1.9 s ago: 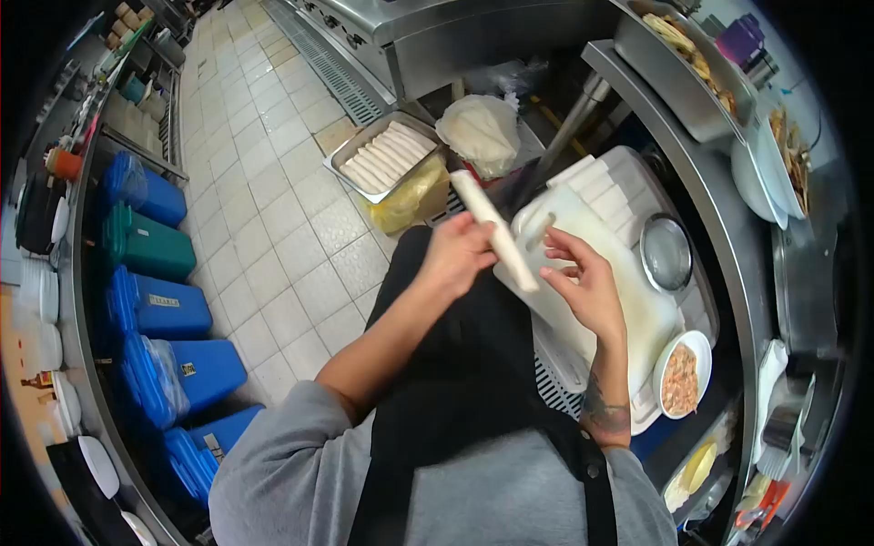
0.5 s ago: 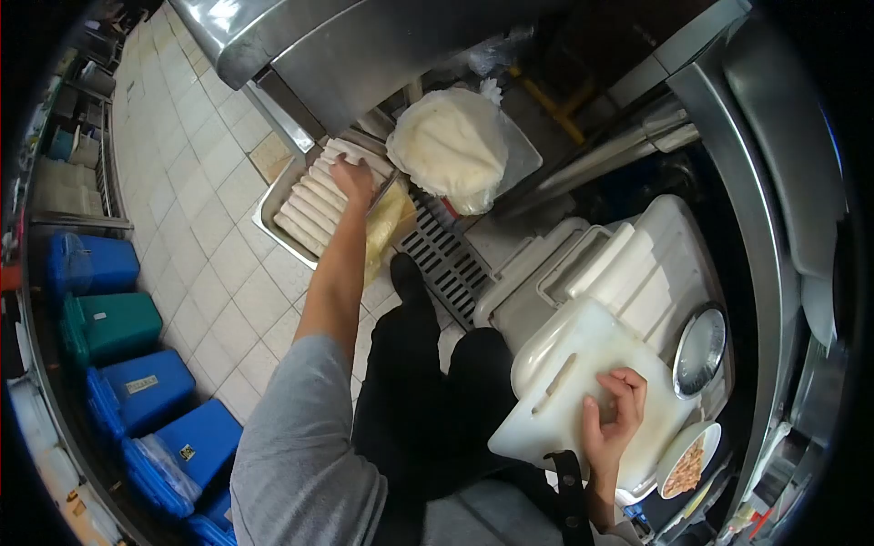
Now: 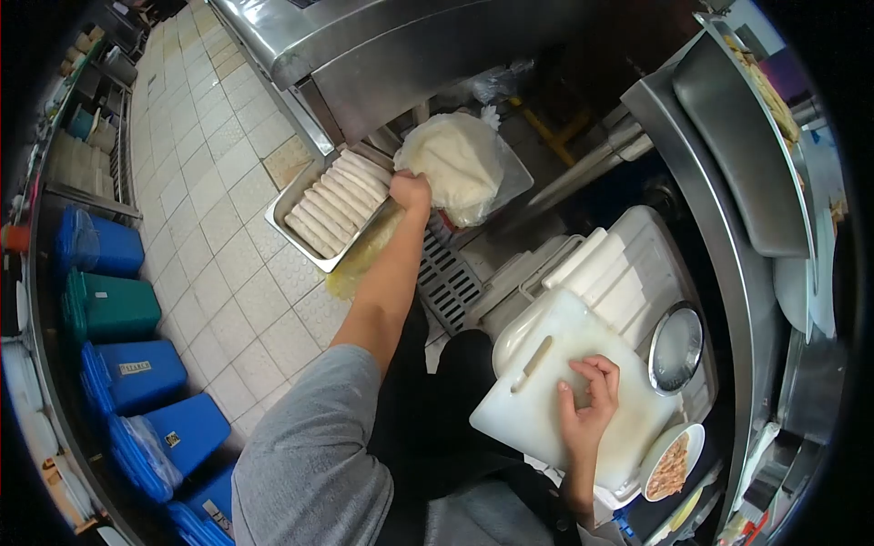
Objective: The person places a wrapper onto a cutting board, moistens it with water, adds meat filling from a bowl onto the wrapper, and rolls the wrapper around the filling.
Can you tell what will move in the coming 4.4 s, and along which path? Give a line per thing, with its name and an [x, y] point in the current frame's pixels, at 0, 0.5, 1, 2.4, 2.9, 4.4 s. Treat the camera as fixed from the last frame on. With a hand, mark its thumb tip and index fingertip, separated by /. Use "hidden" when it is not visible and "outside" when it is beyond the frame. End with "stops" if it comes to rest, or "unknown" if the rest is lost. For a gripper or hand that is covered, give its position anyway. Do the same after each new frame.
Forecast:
round white spring roll wrapper: [452, 160] [459, 158] [456, 163] [528, 260] [578, 426] [588, 410]
left hand: [422, 173]/[408, 172] [426, 161]/[426, 159] [450, 169]/[449, 166] [443, 159]/[497, 195] [560, 417]/[603, 374] [543, 406]/[560, 388]
right hand: [563, 387]/[573, 368] [561, 388]/[571, 370] [577, 324]/[582, 300] [667, 292]/[642, 246] [623, 448]/[627, 425] [648, 391]/[663, 383]

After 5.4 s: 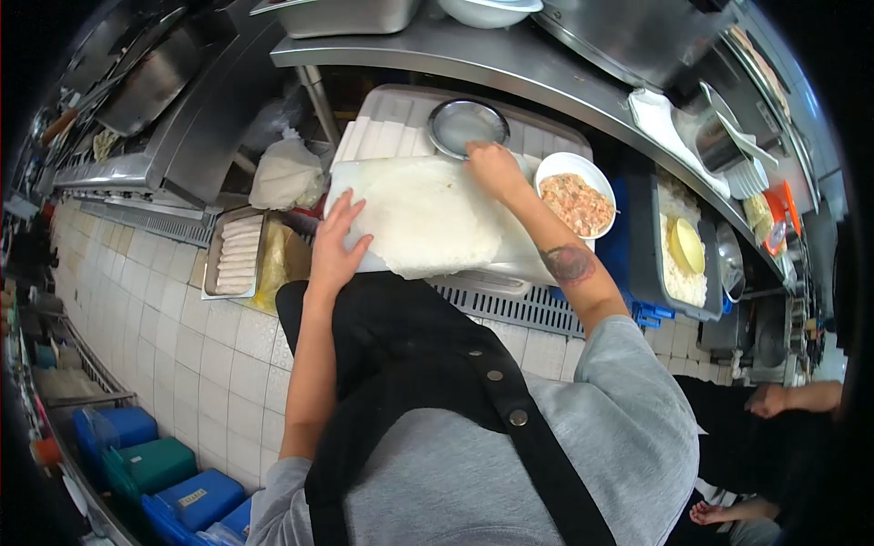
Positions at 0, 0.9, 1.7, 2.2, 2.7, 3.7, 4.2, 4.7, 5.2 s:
portion of pink meat filling: hidden hidden hidden hidden hidden hidden [600, 202] [600, 206] [465, 195]
left hand: [370, 236]/[365, 209] [358, 232]/[347, 207] [345, 215]/[347, 203] [347, 210]/[350, 199] [349, 212]/[352, 200] [351, 217]/[349, 202] [350, 218]/[349, 201] [351, 218]/[348, 201] [366, 223]/[358, 201]
right hand: [467, 164]/[472, 154] [383, 233]/[390, 171] [467, 156]/[467, 154] [379, 220]/[392, 169] [480, 241]/[510, 209] [586, 216]/[595, 190] [601, 209]/[602, 201] [600, 223]/[596, 198] [469, 221]/[456, 187]

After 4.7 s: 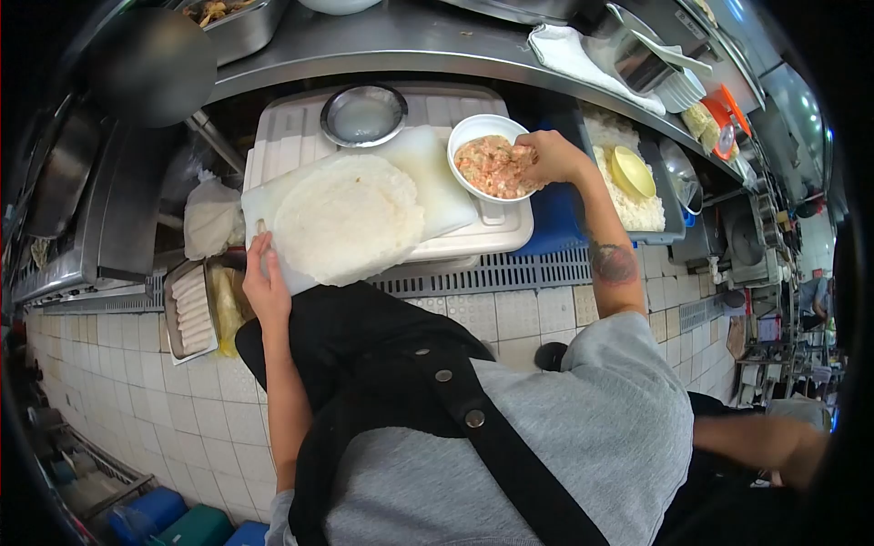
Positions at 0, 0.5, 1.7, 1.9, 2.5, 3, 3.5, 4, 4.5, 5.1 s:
portion of pink meat filling: [523, 158] [370, 194] [340, 245] [337, 241] [335, 245] [340, 247] [347, 242] [348, 241] [355, 236] [355, 239]
left hand: [269, 251]/[263, 234] [284, 252]/[270, 233] [333, 257]/[329, 238] [330, 257]/[323, 239] [326, 255]/[316, 239] [336, 256]/[331, 241] [338, 254]/[334, 239] [330, 263]/[325, 234] [328, 264]/[322, 239] [350, 262]/[340, 232]
right hand: [527, 177]/[517, 151] [382, 218]/[360, 188] [351, 248]/[344, 236] [351, 248]/[341, 235] [342, 247]/[334, 226] [349, 253]/[341, 238] [356, 250]/[351, 235] [378, 232]/[378, 226] [493, 164]/[497, 149] [401, 201]/[398, 197]

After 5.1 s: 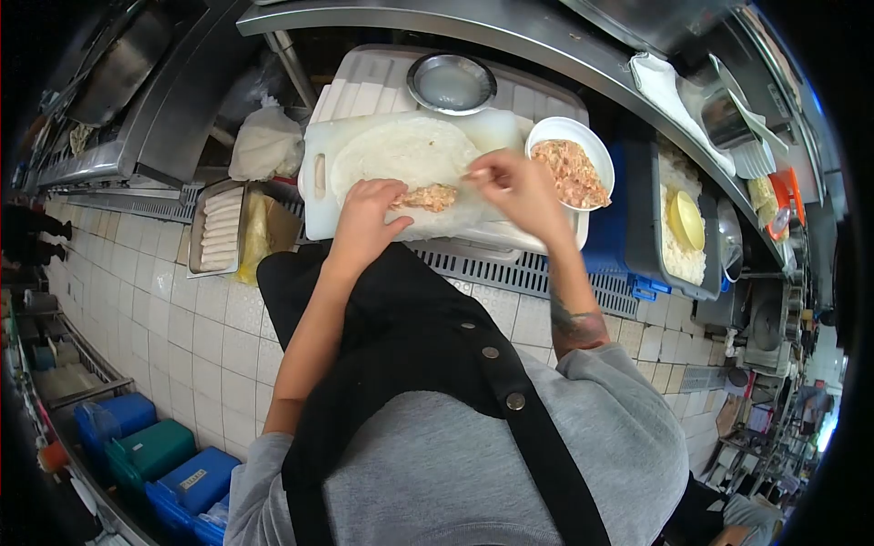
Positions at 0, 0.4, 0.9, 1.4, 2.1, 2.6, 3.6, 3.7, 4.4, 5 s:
left hand: [405, 220]/[404, 188] [431, 213]/[430, 184] [443, 203]/[443, 188] [442, 208]/[443, 190] [429, 207]/[430, 181] [397, 204]/[394, 175] [447, 209]/[450, 188] [448, 207]/[452, 187] [393, 212]/[398, 189] [414, 208]/[413, 198]
right hand: [476, 175]/[474, 171] [448, 203]/[446, 191] [451, 207]/[450, 189] [537, 185]/[546, 169] [601, 211]/[600, 203] [578, 171]/[585, 160] [454, 210]/[451, 191] [456, 211]/[453, 192] [473, 202]/[465, 183] [463, 202]/[462, 194]

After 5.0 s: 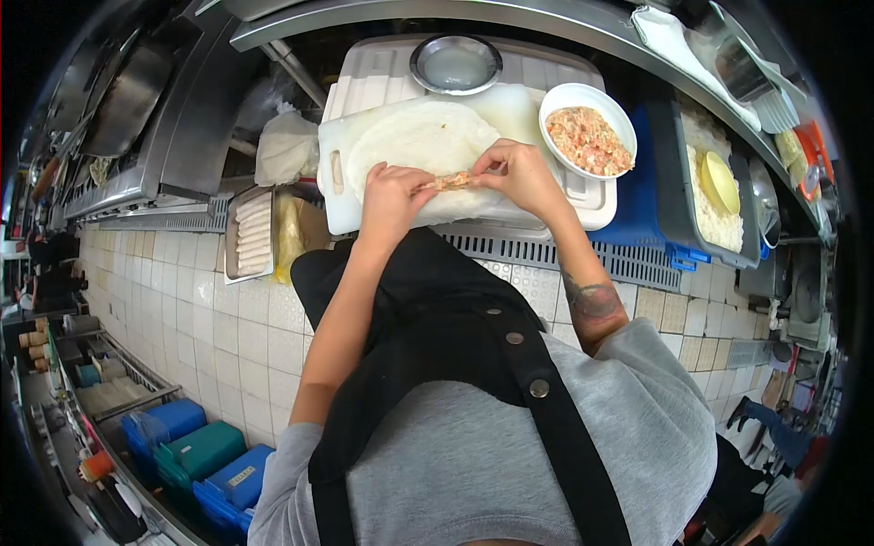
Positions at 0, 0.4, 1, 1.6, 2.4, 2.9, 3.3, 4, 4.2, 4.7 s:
left hand: [431, 193]/[429, 182] [462, 188]/[463, 176] [399, 196]/[401, 180] [388, 192]/[389, 183] [383, 201]/[381, 178] [384, 211]/[376, 182] [385, 211]/[375, 185] [409, 205]/[399, 183] [438, 193]/[430, 176] [442, 190]/[441, 175]
right hand: [480, 181]/[478, 173] [472, 186]/[468, 168] [458, 185]/[456, 174] [406, 208]/[411, 187] [483, 191]/[476, 167] [573, 155]/[581, 137] [588, 147]/[589, 141] [442, 182]/[443, 178] [447, 180]/[448, 169] [455, 179]/[459, 169]

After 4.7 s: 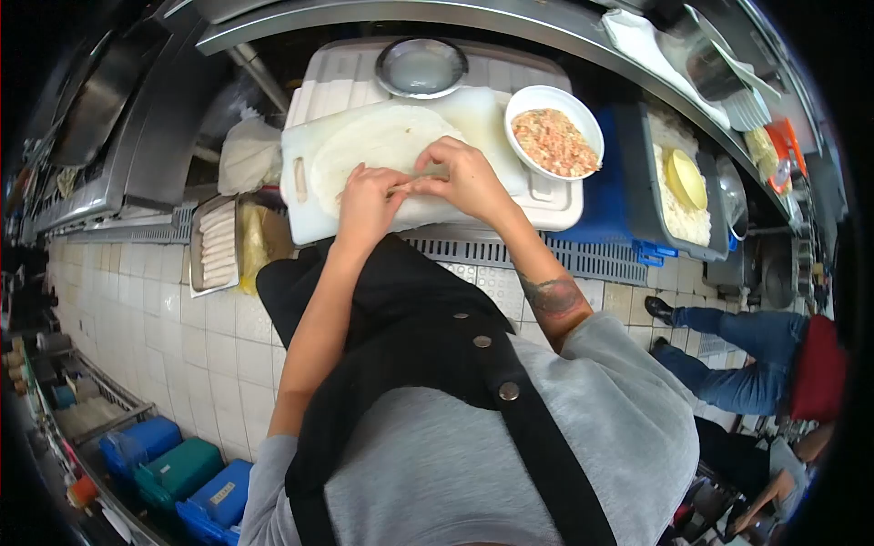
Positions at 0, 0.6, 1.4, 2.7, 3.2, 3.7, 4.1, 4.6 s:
left hand: [407, 195]/[405, 180] [362, 198]/[351, 177] [348, 196]/[341, 179] [390, 190]/[388, 186] [383, 205]/[382, 188] [362, 205]/[363, 191] [337, 214]/[333, 189] [326, 213]/[317, 195]
right hand: [420, 184]/[424, 174] [573, 174]/[593, 164] [590, 169]/[585, 172] [413, 193]/[413, 181] [403, 201]/[396, 177] [430, 191]/[427, 175] [454, 196]/[447, 166] [532, 159]/[541, 143]

